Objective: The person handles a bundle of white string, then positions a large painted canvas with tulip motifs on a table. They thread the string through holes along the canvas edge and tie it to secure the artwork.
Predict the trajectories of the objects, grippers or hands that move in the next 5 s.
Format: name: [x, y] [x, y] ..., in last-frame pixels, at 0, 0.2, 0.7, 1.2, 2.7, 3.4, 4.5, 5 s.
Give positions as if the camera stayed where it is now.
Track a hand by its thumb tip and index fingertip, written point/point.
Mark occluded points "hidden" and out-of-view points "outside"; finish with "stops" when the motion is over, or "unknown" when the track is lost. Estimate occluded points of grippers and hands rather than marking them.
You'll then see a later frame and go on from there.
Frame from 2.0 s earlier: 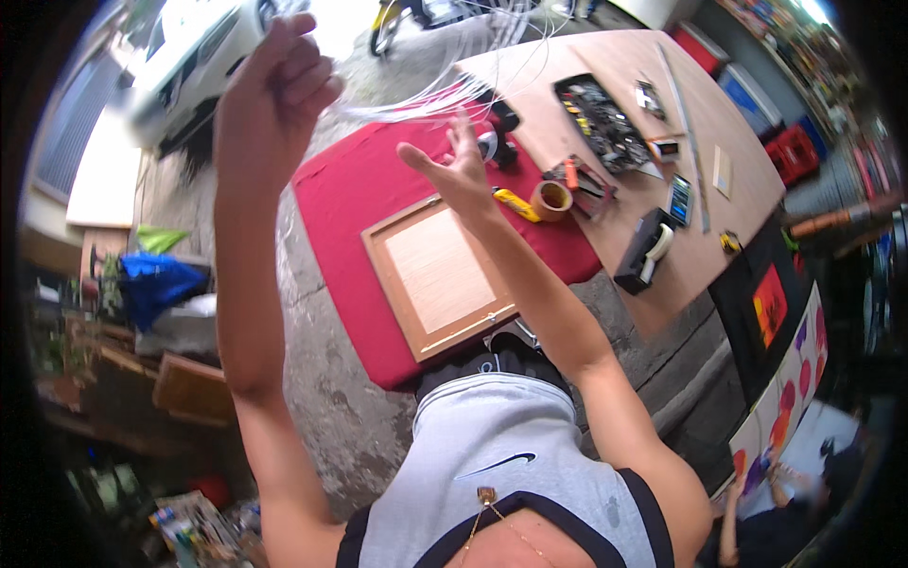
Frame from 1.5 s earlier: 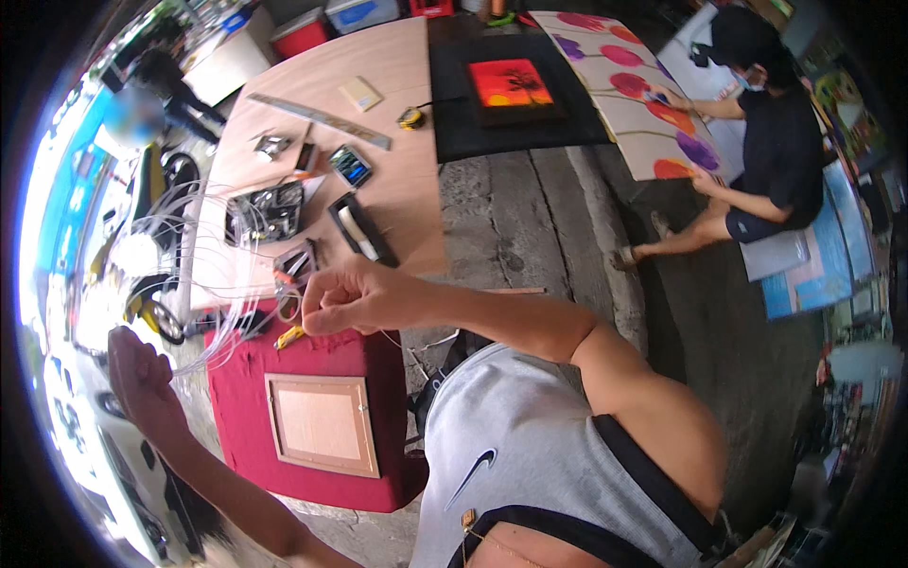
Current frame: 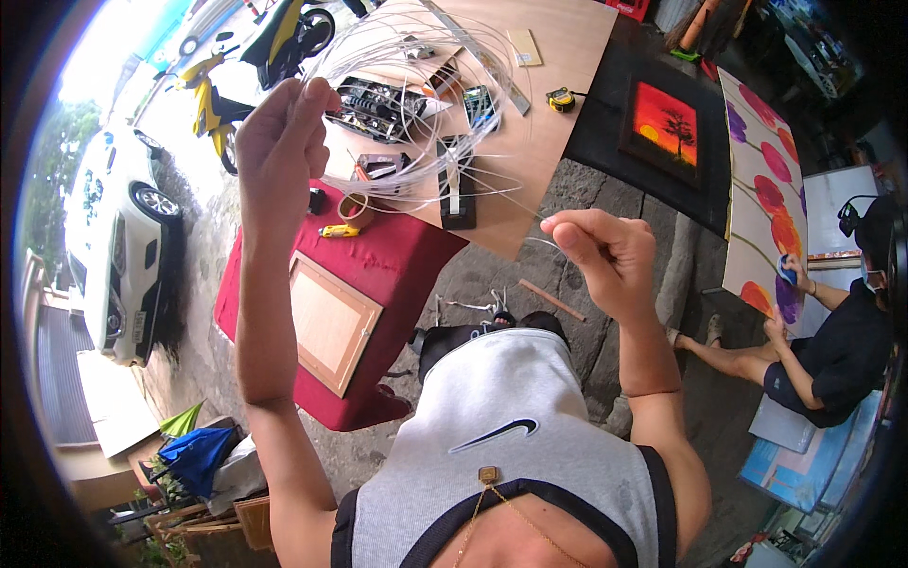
coil of white string: [409, 106] [424, 111] [432, 140] [431, 167] [474, 256] [458, 265] [458, 213] [446, 186]
left hand: [316, 83]/[335, 101] [316, 99]/[334, 110] [324, 108]/[347, 122] [338, 129]/[359, 142] [421, 159]/[464, 160] [438, 163]/[462, 152] [395, 145]/[419, 126] [349, 151]/[380, 124]
right hand: [556, 228]/[549, 225] [578, 240]/[571, 234] [650, 227]/[640, 218] [696, 207]/[684, 199] [457, 295]/[454, 282] [463, 291]/[456, 275] [437, 353]/[442, 344] [411, 362]/[412, 348]

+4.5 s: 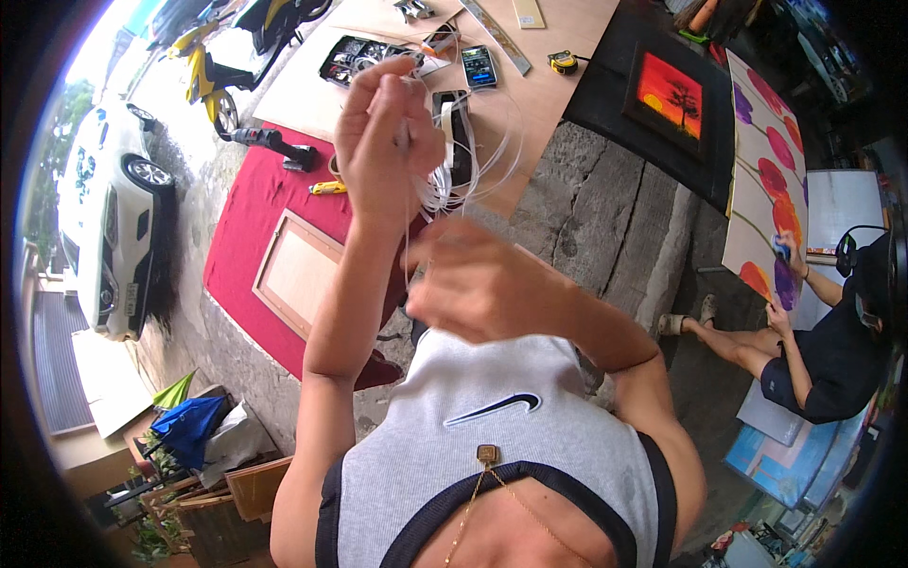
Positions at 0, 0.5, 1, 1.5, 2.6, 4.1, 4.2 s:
coil of white string: [447, 149] [436, 122] [401, 100] [390, 103] [290, 87] [265, 157] [267, 157]
left hand: [383, 79]/[409, 60] [332, 84]/[367, 56] [288, 84]/[323, 42] [316, 83]/[348, 47] [89, 98]/[91, 86] [243, 125]/[254, 114] [237, 124]/[249, 113]
right hand: [421, 304]/[427, 294] [394, 315]/[396, 301] [417, 343]/[419, 320] [374, 316]/[372, 309] [507, 295]/[509, 290] [790, 106]/[782, 143] [797, 119]/[788, 153]

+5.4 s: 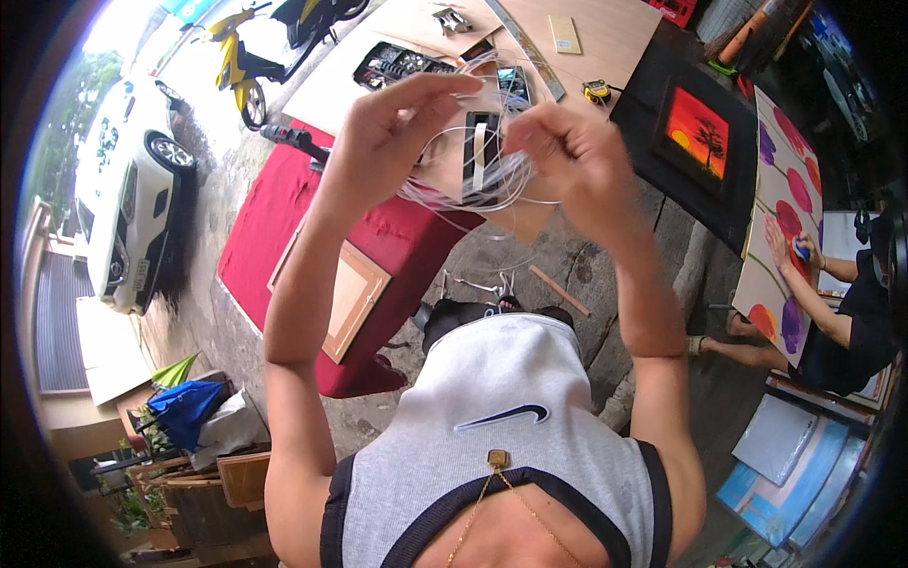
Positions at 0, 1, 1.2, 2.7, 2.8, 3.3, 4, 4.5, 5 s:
coil of white string: [471, 142] [476, 180] [469, 182] [496, 120] [494, 112] [428, 66] [466, 71] [314, 55] [277, 57]
left hand: [452, 105]/[471, 88] [432, 84]/[464, 81] [432, 88]/[463, 86] [399, 46]/[415, 37] [394, 45]/[408, 34] [294, 11]/[304, 26] [316, 5]/[325, 13] [212, 9]/[215, 35] [146, 33]/[146, 57]
right hand: [514, 130]/[512, 137] [765, 100]/[752, 100] [779, 128]/[768, 129] [454, 203]/[466, 191] [468, 187]/[473, 185] [483, 303]/[481, 295] [455, 119]/[458, 98] [505, 321]/[508, 319] [509, 318]/[490, 282]

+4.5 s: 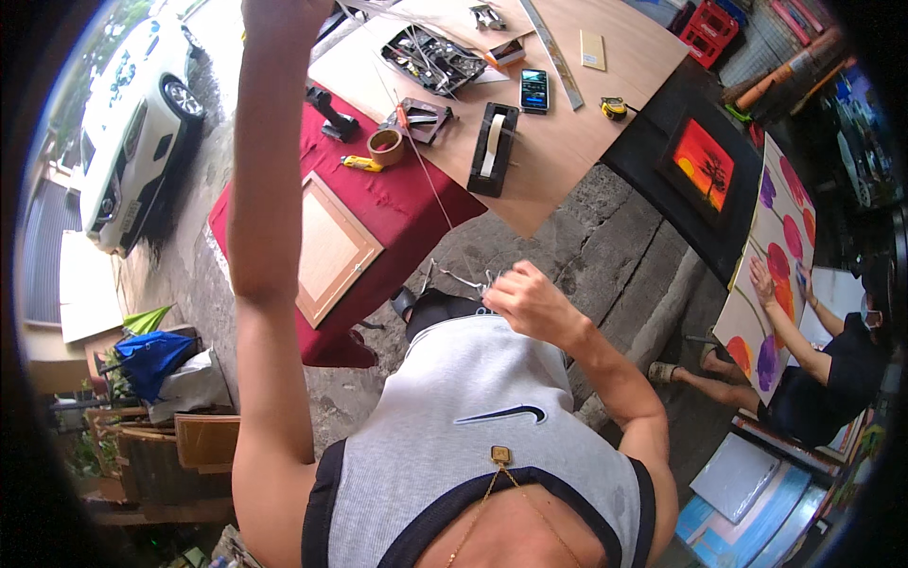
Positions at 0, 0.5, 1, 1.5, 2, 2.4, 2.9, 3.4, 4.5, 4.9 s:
coil of white string: [372, 9] [335, 2] outside [288, 17] [176, 132] [174, 170] [248, 209] stops
right hand: [497, 302]/[501, 301] [499, 304]/[486, 266] [378, 84]/[386, 59] [310, 54]/[273, 86] [435, 179]/[431, 187] [652, 136]/[647, 137] [607, 56]/[582, 67] [248, 183]/[253, 192] outside [297, 358]/[278, 335]

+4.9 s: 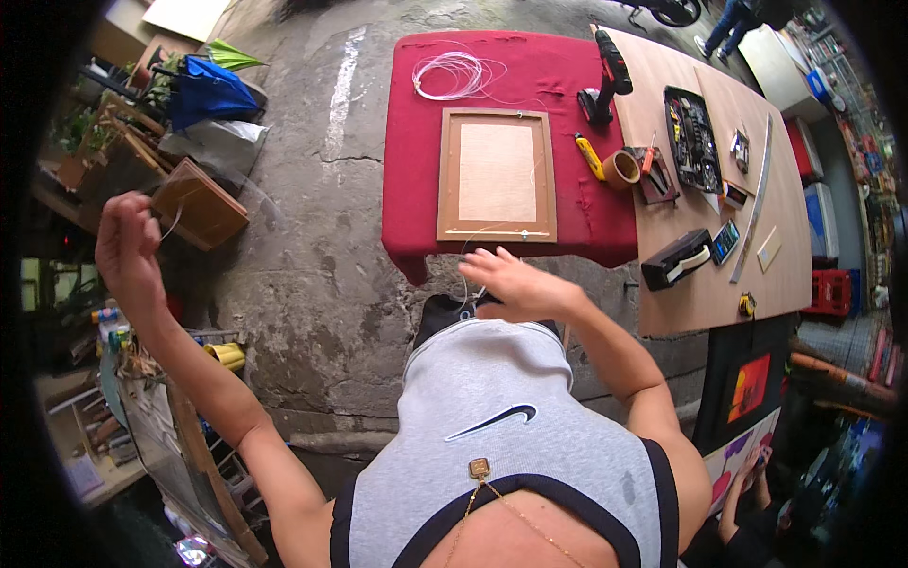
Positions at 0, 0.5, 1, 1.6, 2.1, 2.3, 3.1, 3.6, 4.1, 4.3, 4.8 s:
left hand: [131, 205]/[142, 200] [355, 124]/[365, 132] [523, 205]/[528, 227] [451, 257]/[450, 274] [498, 286]/[497, 297] [505, 292]/[504, 302] [515, 295]/[511, 306] [470, 216]/[466, 229] [461, 145]/[460, 151] [467, 144]/[459, 146] [520, 116]/[525, 118]
right hand: [468, 298]/[457, 253] [717, 76]/[661, 76] outside [580, 90]/[575, 80] [523, 123]/[515, 119] [521, 124]/[519, 121] [516, 125]/[522, 117] [538, 97]/[525, 78] [514, 143]/[515, 147] [520, 129]/[525, 123] [555, 123]/[547, 113]

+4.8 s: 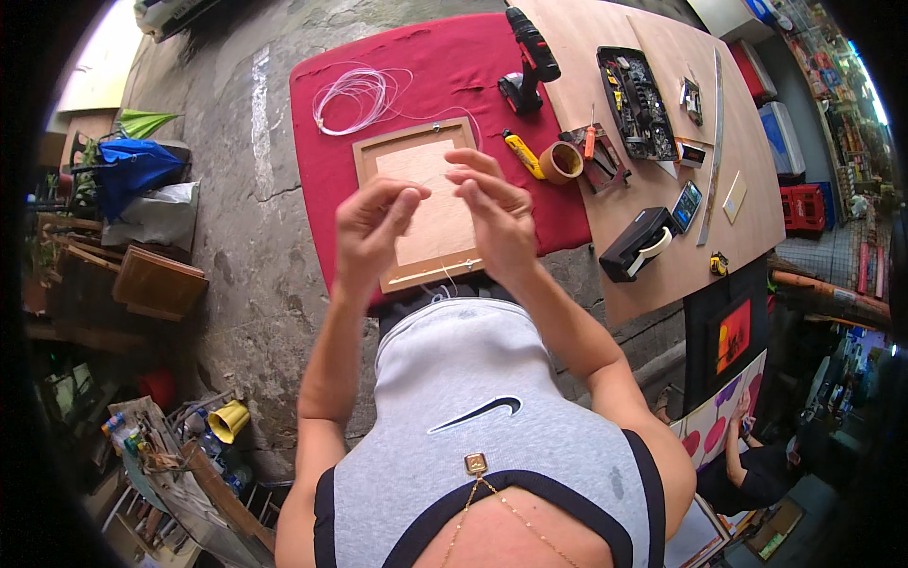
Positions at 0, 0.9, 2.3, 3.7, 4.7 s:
yellow utility knife: [524, 155] [504, 141] [468, 156] [512, 148] [512, 148]
cut length of white string: hidden hidden hidden [336, 245] [541, 297]
left hand: [415, 196]/[423, 192] [372, 204]/[381, 211] [364, 142]/[358, 157] [216, 256]/[238, 262] [421, 258]/[425, 269]
right hand: [459, 192]/[446, 181] [504, 146]/[507, 133] [474, 176]/[470, 137] [456, 200]/[444, 165] [605, 302]/[577, 314]

